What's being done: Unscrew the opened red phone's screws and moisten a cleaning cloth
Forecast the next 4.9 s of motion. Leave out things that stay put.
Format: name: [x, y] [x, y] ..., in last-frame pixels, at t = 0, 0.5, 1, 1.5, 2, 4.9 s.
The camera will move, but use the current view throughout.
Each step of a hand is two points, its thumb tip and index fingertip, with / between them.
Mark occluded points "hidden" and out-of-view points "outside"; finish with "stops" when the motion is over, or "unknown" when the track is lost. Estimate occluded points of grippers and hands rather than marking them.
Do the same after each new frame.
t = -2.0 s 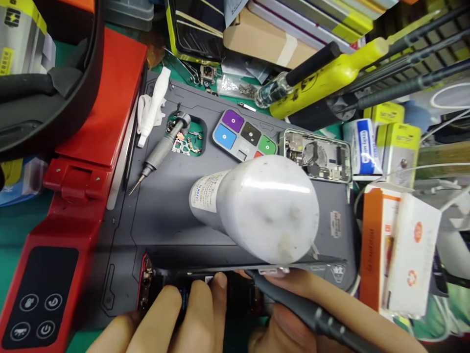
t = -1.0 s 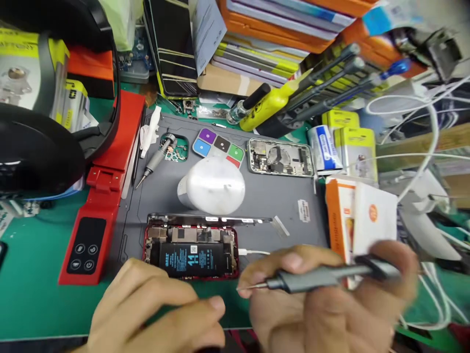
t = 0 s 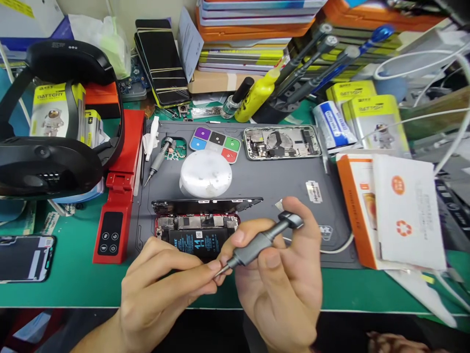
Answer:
gray precision screwdriver with black cap: [258, 244] [252, 242] [248, 240] [247, 238] [246, 238] hidden
right hand: [267, 240]/[289, 202] [262, 236]/[273, 200] [258, 234]/[268, 198] [258, 232]/[264, 197] [255, 232]/[262, 198] unknown

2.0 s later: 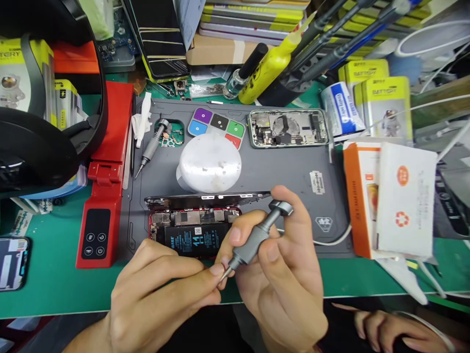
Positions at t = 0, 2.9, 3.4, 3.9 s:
gray precision screwdriver with black cap: [255, 240] hidden hidden [251, 222]

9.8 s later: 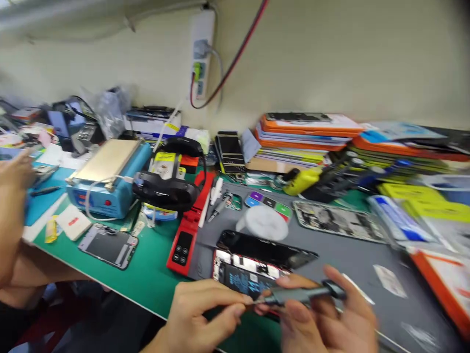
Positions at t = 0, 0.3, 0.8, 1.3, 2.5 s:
left hand: [245, 311]/[254, 303] [244, 305]/[256, 302] [248, 299]/[262, 299] [249, 305]/[264, 302] [255, 312]/[266, 308]

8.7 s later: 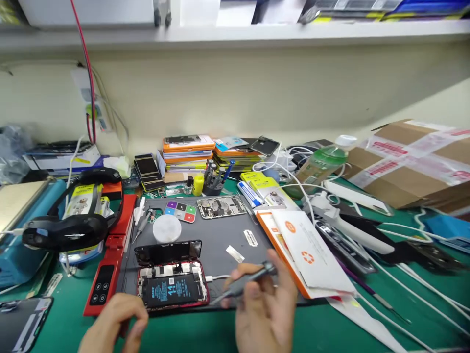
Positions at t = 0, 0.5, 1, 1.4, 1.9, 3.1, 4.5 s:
gray precision screwdriver with black cap: [244, 283] [265, 264] [259, 265] [266, 257] [256, 256] [257, 270] [257, 270]
red phone's black screen panel: [168, 252] [168, 252] [168, 252] [168, 252] [173, 256] [181, 291] [180, 291]
right hand: [255, 276]/[265, 252] [266, 256]/[265, 238] [261, 257]/[262, 239] [263, 250]/[264, 230] [247, 252]/[244, 236] [196, 310]/[188, 266] [203, 300]/[193, 266]

